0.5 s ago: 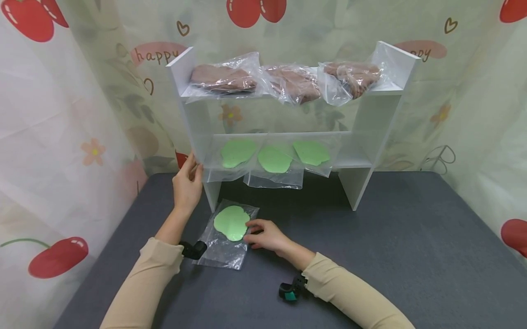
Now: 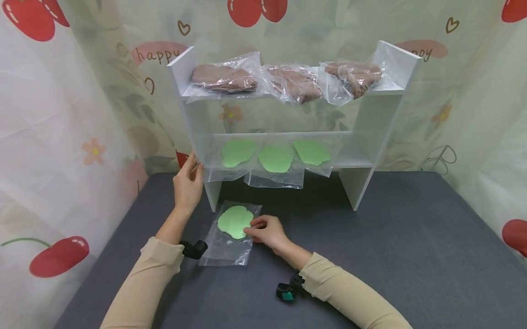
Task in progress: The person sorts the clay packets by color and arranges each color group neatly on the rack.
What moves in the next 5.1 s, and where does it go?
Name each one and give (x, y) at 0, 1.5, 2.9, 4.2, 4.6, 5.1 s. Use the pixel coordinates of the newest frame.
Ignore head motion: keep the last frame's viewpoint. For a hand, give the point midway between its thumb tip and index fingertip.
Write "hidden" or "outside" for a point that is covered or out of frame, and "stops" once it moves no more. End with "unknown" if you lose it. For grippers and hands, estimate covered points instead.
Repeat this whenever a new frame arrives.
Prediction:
green clay in clear plastic packet: (231, 232) (258, 241) (276, 226) (323, 177) (335, 162) (340, 156)
right hand: (248, 225) (272, 225) (295, 211) (339, 173) (351, 159) (351, 157)

